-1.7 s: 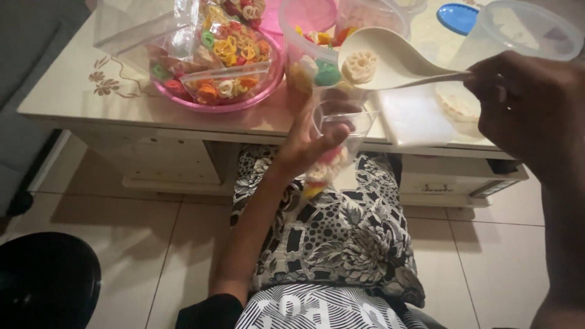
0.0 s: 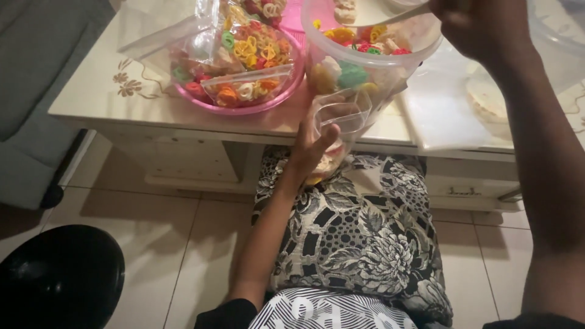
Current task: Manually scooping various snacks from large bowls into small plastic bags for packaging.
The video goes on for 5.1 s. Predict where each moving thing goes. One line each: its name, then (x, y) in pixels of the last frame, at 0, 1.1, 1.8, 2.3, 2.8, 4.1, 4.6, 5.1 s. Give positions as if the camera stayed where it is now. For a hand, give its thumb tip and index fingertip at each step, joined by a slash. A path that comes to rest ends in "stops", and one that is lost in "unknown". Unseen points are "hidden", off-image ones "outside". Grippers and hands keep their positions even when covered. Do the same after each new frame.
white plastic spoon: (395, 20) (399, 78) hidden hidden hidden hidden hidden hidden
small clear zip bag of snacks: (336, 135) (339, 160) (337, 146) (336, 144) (338, 144) (350, 138) (345, 134) (337, 137)
left hand: (336, 129)/(343, 98) (325, 129)/(361, 100) (343, 135)/(343, 98) (348, 134)/(344, 97) (348, 137)/(344, 98) (364, 156)/(351, 130) (356, 169)/(350, 130) (350, 156)/(343, 129)
right hand: (441, 6)/outside (475, 87)/(470, 87) unknown

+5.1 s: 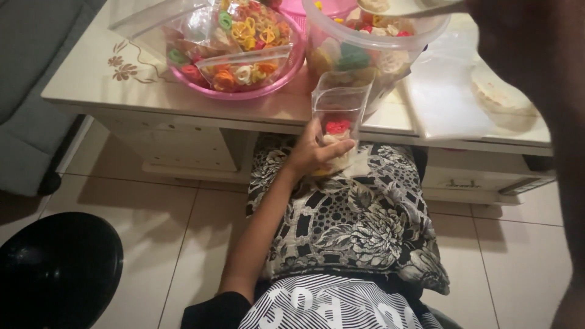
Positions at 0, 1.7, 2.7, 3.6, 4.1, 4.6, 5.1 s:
small clear zip bag of snacks: (338, 126) (338, 134) (367, 123) (372, 137) (373, 153) (363, 148) (353, 139)
left hand: (351, 146)/(345, 119) (329, 120)/(341, 108) (374, 158)/(370, 123) (366, 140)/(375, 132) (377, 140)/(374, 135) (369, 139)/(377, 121) (357, 128)/(355, 105)

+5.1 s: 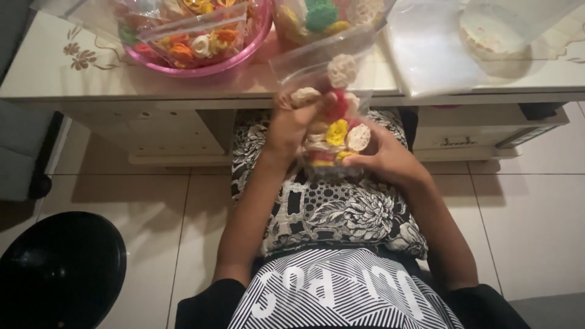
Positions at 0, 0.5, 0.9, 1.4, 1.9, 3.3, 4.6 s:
small clear zip bag of snacks: (333, 111) (346, 96) (349, 99) (358, 106) (351, 99) (351, 104) (354, 113)
left hand: (334, 98)/(330, 74) (354, 118)/(344, 89) (345, 106)/(345, 93) (355, 123)/(359, 103) (352, 120)/(354, 110) (355, 121)/(358, 111) (350, 115)/(359, 106)
right hand: (339, 169)/(340, 129) (346, 147)/(352, 124) (346, 140)/(355, 137) (353, 139)/(361, 147) (348, 147)/(351, 143) (348, 137)/(354, 122) (358, 137)/(354, 111)

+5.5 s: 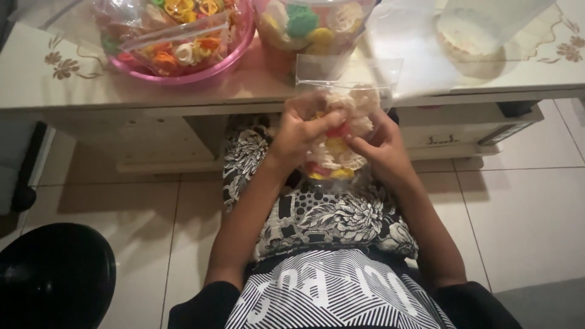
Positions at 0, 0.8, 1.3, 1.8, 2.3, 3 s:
left hand: (352, 117)/(344, 109) (353, 138)/(349, 113) (353, 138)/(345, 119) (343, 87)/(339, 81) (328, 89)/(332, 85) (338, 107)/(336, 99)
right hand: (338, 141)/(346, 113) (344, 110)/(346, 87) (363, 92)/(355, 84) (371, 87)/(368, 89) (379, 90)/(368, 92) (371, 106)/(364, 101)

